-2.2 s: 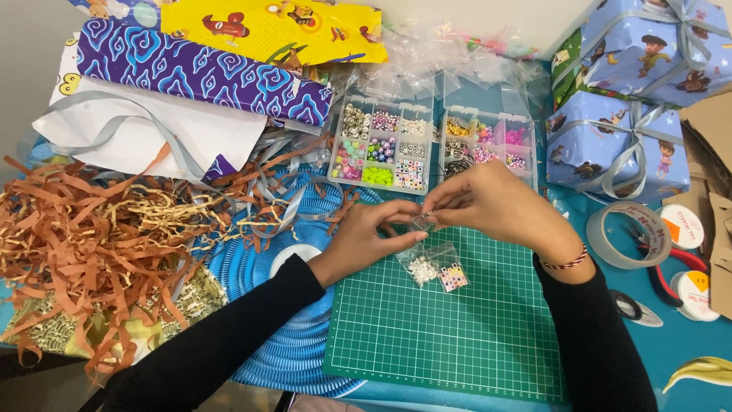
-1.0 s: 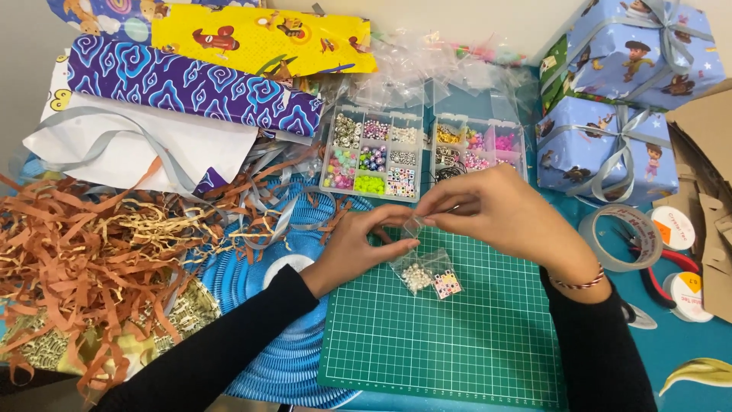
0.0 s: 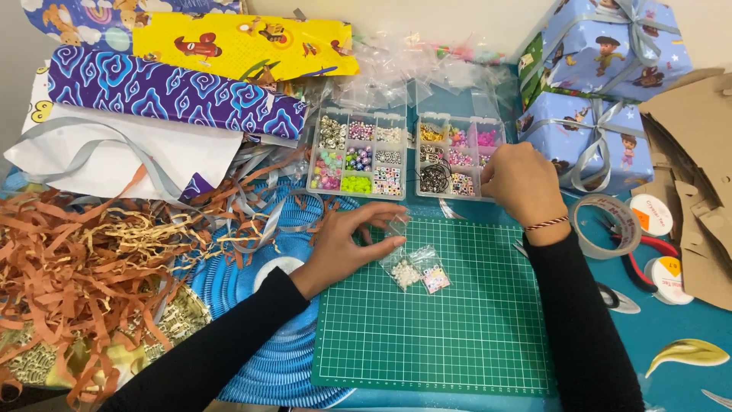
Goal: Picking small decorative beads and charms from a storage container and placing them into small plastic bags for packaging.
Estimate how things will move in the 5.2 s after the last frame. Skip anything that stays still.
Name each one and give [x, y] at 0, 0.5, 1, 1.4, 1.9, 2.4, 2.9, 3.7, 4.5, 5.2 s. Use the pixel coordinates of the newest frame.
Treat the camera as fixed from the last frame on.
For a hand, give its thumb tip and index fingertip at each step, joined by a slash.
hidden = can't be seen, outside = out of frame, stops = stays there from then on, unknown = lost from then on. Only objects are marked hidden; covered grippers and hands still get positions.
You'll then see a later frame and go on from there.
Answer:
right hand: [483, 186]/[482, 184] [489, 184]/[491, 176] [477, 178]/[475, 181] [417, 223]/[405, 215] [406, 223]/[401, 224] [407, 221]/[402, 220] [505, 178]/[500, 182] [485, 183]/[486, 195] [490, 187]/[489, 193] [413, 217]/[403, 208]

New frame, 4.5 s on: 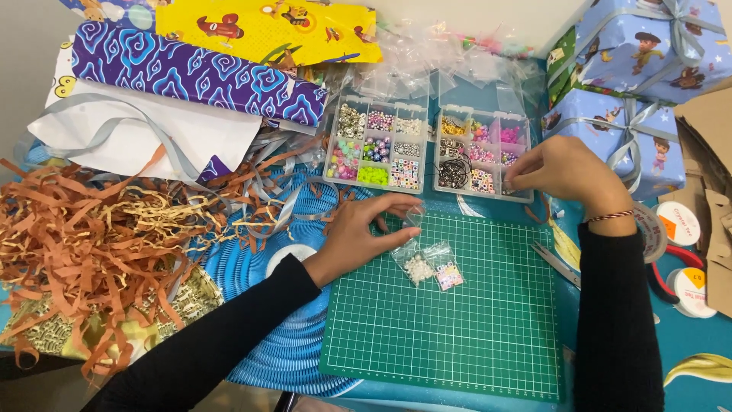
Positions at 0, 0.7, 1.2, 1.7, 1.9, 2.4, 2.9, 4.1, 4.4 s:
small clear plastic bag: [412, 220] [413, 221] [413, 222] [412, 221] [413, 221] [381, 187] [375, 184] [403, 204] [407, 208]
left hand: [415, 232]/[421, 202] [417, 238]/[417, 203] [417, 239]/[416, 201] [418, 238]/[416, 201] [417, 239]/[418, 201] [392, 196]/[388, 169] [386, 190]/[386, 164] [398, 207]/[411, 185] [410, 217]/[425, 210]
right hand: [511, 184]/[509, 191] [431, 210]/[421, 201] [431, 216]/[420, 210] [430, 212]/[419, 204] [429, 208]/[415, 201] [407, 238]/[403, 239] [379, 250]/[381, 249] [412, 209]/[406, 203] [419, 204]/[417, 199]

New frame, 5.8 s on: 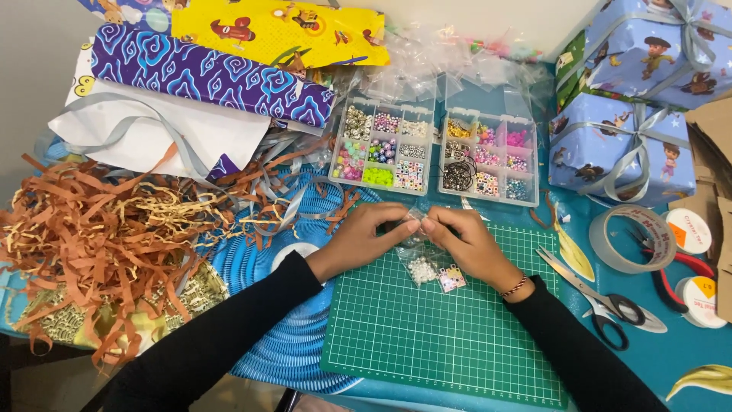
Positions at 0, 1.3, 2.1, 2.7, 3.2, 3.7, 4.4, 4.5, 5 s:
left hand: [414, 224]/[415, 234] [411, 216]/[414, 191] [419, 232]/[420, 196] [421, 238]/[418, 208] [421, 237]/[417, 234] [417, 228]/[409, 236] [412, 227]/[407, 230] [410, 230]/[401, 234] [418, 241]/[420, 204]
right hand: [424, 216]/[438, 245] [428, 221]/[426, 227] [426, 229]/[414, 226] [425, 224]/[428, 241] [419, 232]/[425, 244] [415, 237]/[423, 243] [417, 226]/[418, 232] [413, 228]/[422, 235] [430, 217]/[430, 226]

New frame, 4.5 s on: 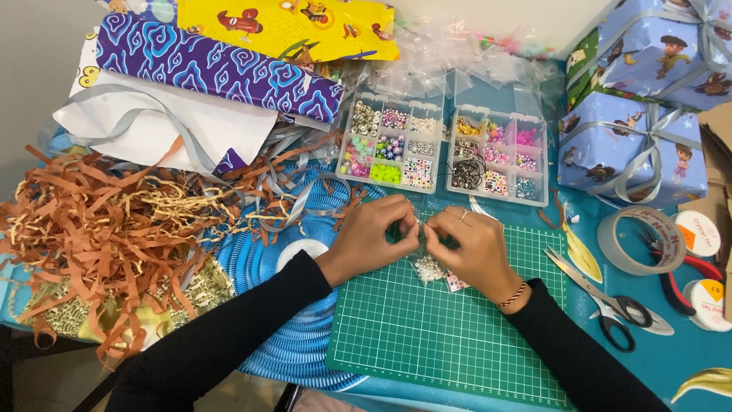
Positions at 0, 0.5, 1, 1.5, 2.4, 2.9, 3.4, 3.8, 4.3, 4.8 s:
left hand: [418, 228]/[409, 232] [426, 239]/[430, 202] [426, 235]/[433, 206] [428, 235]/[431, 219] [437, 258]/[438, 224] [438, 258]/[440, 224] [439, 259]/[439, 226] [439, 258]/[441, 225] [437, 254]/[440, 224] [435, 252]/[435, 223]
right hand: [421, 226]/[429, 234] [439, 215]/[438, 224] [432, 222]/[434, 234] [440, 229]/[450, 246] [541, 184]/[524, 189] [529, 181]/[515, 194] [524, 190]/[517, 200] [526, 192]/[520, 201] [464, 218]/[454, 213] [447, 229]/[436, 213]

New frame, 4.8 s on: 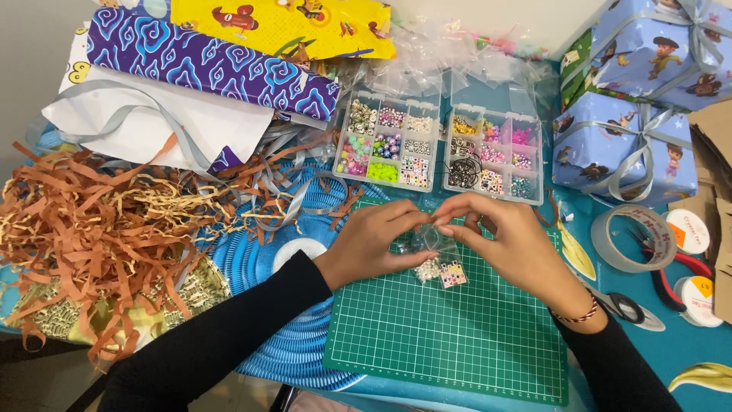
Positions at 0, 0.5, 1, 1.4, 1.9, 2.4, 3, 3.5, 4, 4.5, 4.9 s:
small clear plastic bag: [426, 238] [426, 237] [416, 211] [415, 210] [416, 212] [422, 219] stops
left hand: [432, 251]/[433, 221] [432, 251]/[432, 222] [419, 221]/[420, 195] [421, 221]/[420, 194] [423, 225]/[422, 195] [426, 235]/[427, 203] stops
right hand: [445, 227]/[434, 212] [446, 240]/[438, 219] [463, 215]/[448, 208] [452, 219]/[437, 210] [442, 203]/[445, 204] [440, 204]/[436, 206] [530, 165]/[528, 162] [523, 185]/[519, 195] [521, 183]/[511, 193] [516, 185]/[510, 197] [518, 186]/[516, 197]

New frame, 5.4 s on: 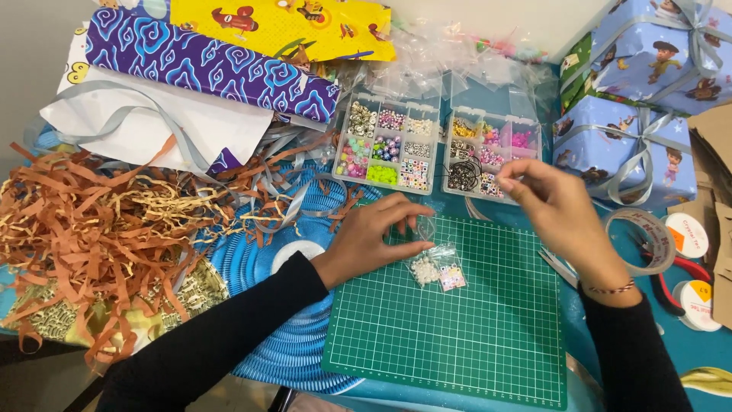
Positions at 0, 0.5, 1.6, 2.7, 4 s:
right hand: [502, 181]/[496, 187] [436, 219]/[429, 219] [444, 228]/[434, 228] [531, 239]/[522, 247] [493, 238]/[503, 248]

